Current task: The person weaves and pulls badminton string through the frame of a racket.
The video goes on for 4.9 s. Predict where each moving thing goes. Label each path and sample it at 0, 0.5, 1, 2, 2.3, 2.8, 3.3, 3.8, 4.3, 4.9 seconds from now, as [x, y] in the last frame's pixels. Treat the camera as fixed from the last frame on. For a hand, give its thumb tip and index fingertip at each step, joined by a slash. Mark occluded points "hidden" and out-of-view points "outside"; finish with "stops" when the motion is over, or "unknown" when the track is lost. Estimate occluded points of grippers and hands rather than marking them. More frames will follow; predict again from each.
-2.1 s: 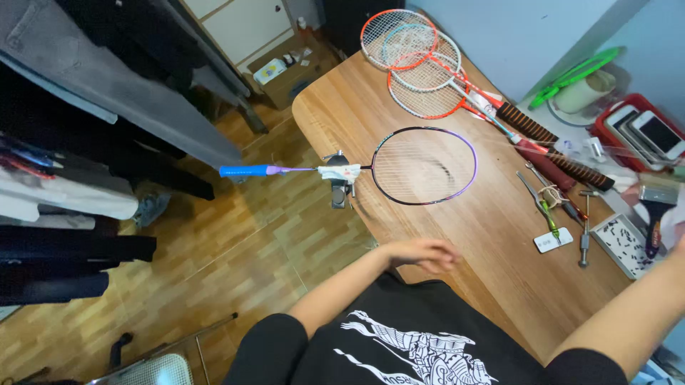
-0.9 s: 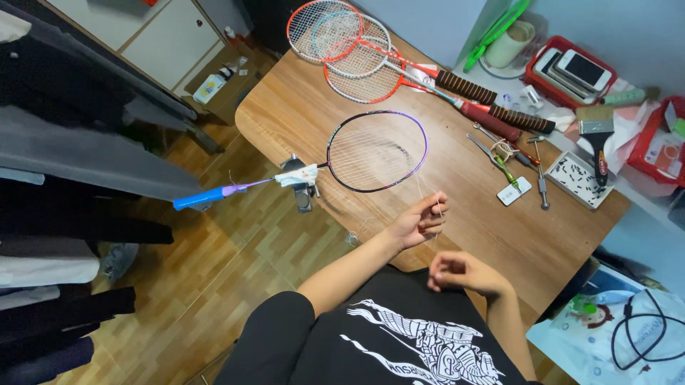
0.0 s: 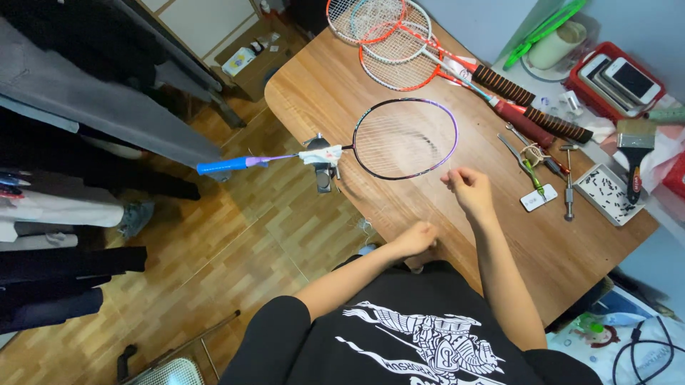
thin white badminton string: [440, 198] [397, 224] [381, 186] [318, 209] [346, 198] [264, 170] [298, 210] [291, 180] [285, 212] [327, 243]
left hand: [439, 233]/[434, 244] [402, 173]/[408, 169] [374, 202]/[377, 211] [304, 176]/[318, 176] [352, 198]/[356, 194] [180, 206]/[180, 218] [284, 218]/[278, 209] [257, 213]/[263, 219] [249, 248]/[259, 247] [339, 212]/[348, 208]
right hand: [450, 173]/[443, 179] [397, 279]/[405, 282] [428, 163]/[408, 165] [301, 261]/[289, 260] [306, 309]/[311, 321] [412, 133]/[392, 137] [328, 215]/[326, 219] [361, 218]/[345, 210] [389, 107]/[387, 110] [334, 290]/[329, 292]

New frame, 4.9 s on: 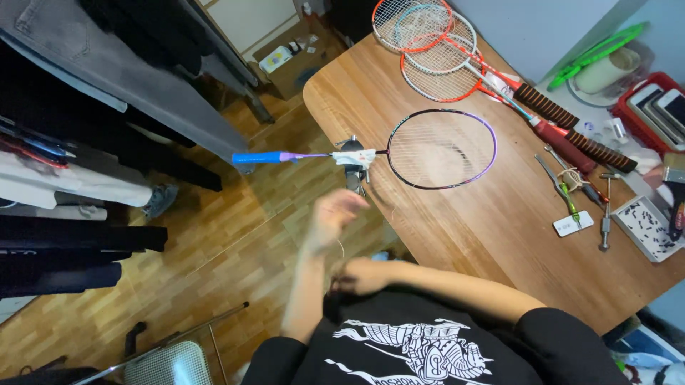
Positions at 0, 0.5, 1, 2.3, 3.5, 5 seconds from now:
thin white badminton string: [340, 244] [251, 207] [328, 186] [403, 105] [364, 187] [427, 152]
left hand: [357, 215]/[367, 212] [131, 261]/[139, 261] [282, 214]/[283, 227] [363, 106]/[367, 103] [348, 169]/[362, 173] [394, 58]/[404, 52]
right hand: [341, 292]/[335, 293] [463, 121]/[451, 132] [371, 138]/[364, 136] [454, 116]/[462, 104] [366, 200]/[367, 198] [499, 226]/[483, 229]

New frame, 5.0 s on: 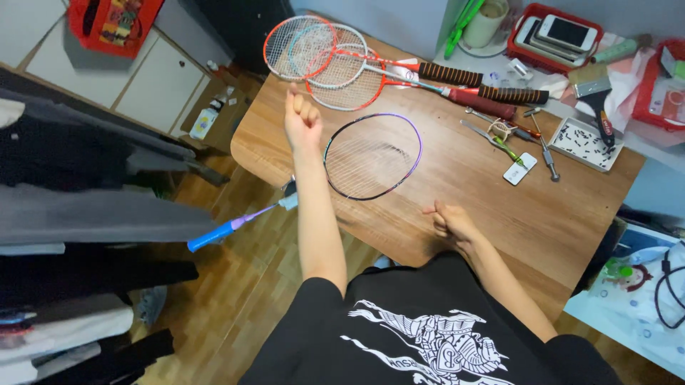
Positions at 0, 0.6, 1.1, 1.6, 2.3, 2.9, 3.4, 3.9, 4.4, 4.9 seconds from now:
thin white badminton string: [359, 160] [297, 127] [177, 240] [236, 291] [366, 168] [456, 157] [475, 163] [415, 183] stops
left hand: [289, 93]/[294, 86] [243, 23]/[253, 16] [30, 281]/[24, 282] outside [339, 228]/[336, 219] [400, 265]/[406, 268] [433, 234]/[439, 227] [407, 201]/[413, 194] stops
right hand: [453, 196]/[440, 204] [425, 190]/[425, 204] [422, 144]/[427, 139] [392, 111]/[400, 111] [392, 95]/[399, 96] [513, 33]/[509, 18] [525, 83]/[522, 79] [417, 165]/[414, 167] [422, 166]/[417, 165] [423, 167]/[421, 170]

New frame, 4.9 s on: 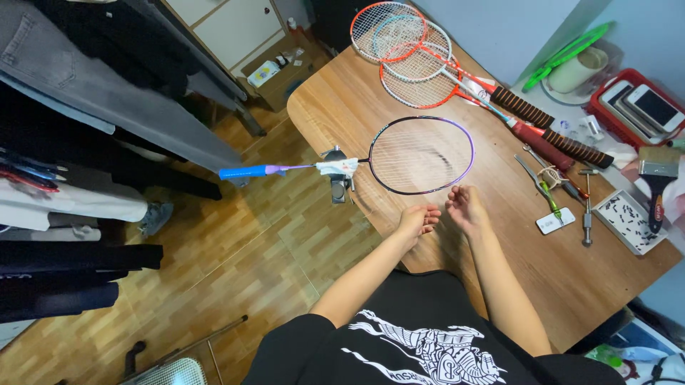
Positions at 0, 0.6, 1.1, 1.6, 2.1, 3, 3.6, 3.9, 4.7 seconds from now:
thin white badminton string: [447, 197] [446, 204] [464, 209] [459, 215] [440, 232] [418, 240] [425, 231] [418, 245] [418, 236]
left hand: [428, 212]/[436, 207] [425, 206]/[433, 201] [450, 192]/[456, 188] [456, 220]/[462, 226] [429, 273]/[434, 276] [387, 272]/[387, 281] [412, 251]/[417, 259] [390, 280]/[391, 286] [383, 279]/[386, 285]
right hand: [462, 185]/[459, 187] [466, 192]/[469, 201] [494, 213]/[490, 222] [465, 221]/[464, 221] [456, 212]/[443, 216] [452, 190]/[443, 189] [415, 240]/[407, 235] [456, 209]/[444, 201] [460, 200]/[448, 195]

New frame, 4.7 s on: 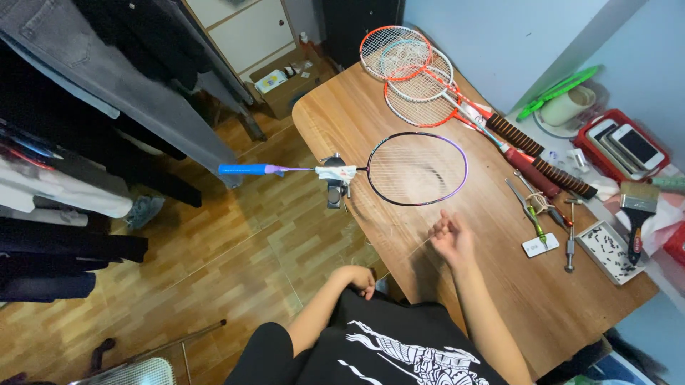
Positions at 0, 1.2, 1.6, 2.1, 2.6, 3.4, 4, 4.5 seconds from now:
thin white badminton string: [409, 255] [401, 239] [413, 240] [426, 213] [444, 220] [436, 251] [418, 278] [423, 260]
left hand: [371, 295]/[373, 302] [368, 249]/[370, 241] [415, 239]/[421, 241] [414, 216]/[419, 221] [431, 240]/[434, 244] [411, 302]/[412, 305] [431, 251]/[439, 259] [382, 291]/[381, 298]
right hand: [452, 222]/[441, 217] [406, 245]/[403, 246] [403, 253]/[399, 258] [455, 191]/[466, 187] [447, 127]/[442, 133] [452, 175]/[464, 169] [418, 286]/[416, 290] [466, 221]/[458, 217]

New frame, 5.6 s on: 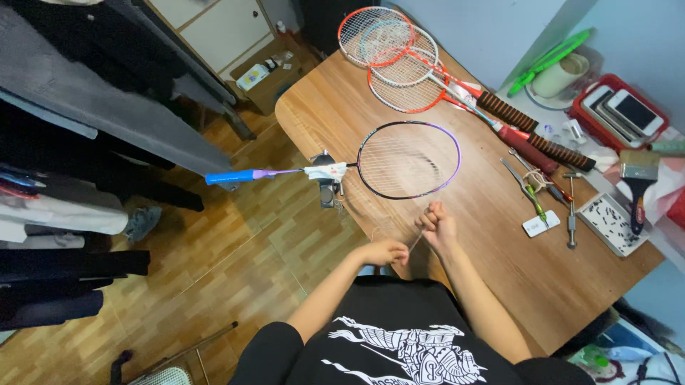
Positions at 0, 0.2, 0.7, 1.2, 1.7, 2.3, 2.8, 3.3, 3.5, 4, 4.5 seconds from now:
thin white badminton string: [415, 242] [419, 243] [423, 241] [442, 245] [421, 235] [405, 240] [398, 244] [419, 249] [398, 231] [404, 229] [425, 238]
left hand: [405, 255]/[401, 263] [410, 256]/[407, 265] [427, 219]/[437, 226] [431, 280]/[434, 285] [428, 250]/[432, 238] [392, 260]/[394, 270] [400, 241]/[405, 234] [391, 280]/[393, 287] [395, 250]/[394, 258] [395, 241]/[399, 250] [403, 254]/[407, 262]
right hand: [438, 201]/[433, 209] [450, 214]/[446, 223] [416, 260]/[422, 270] [453, 191]/[441, 192] [418, 247]/[413, 248] [428, 224]/[419, 214] [399, 258]/[393, 262] [452, 212]/[441, 207] [425, 233]/[419, 232] [423, 226]/[412, 215] [450, 199]/[448, 204]

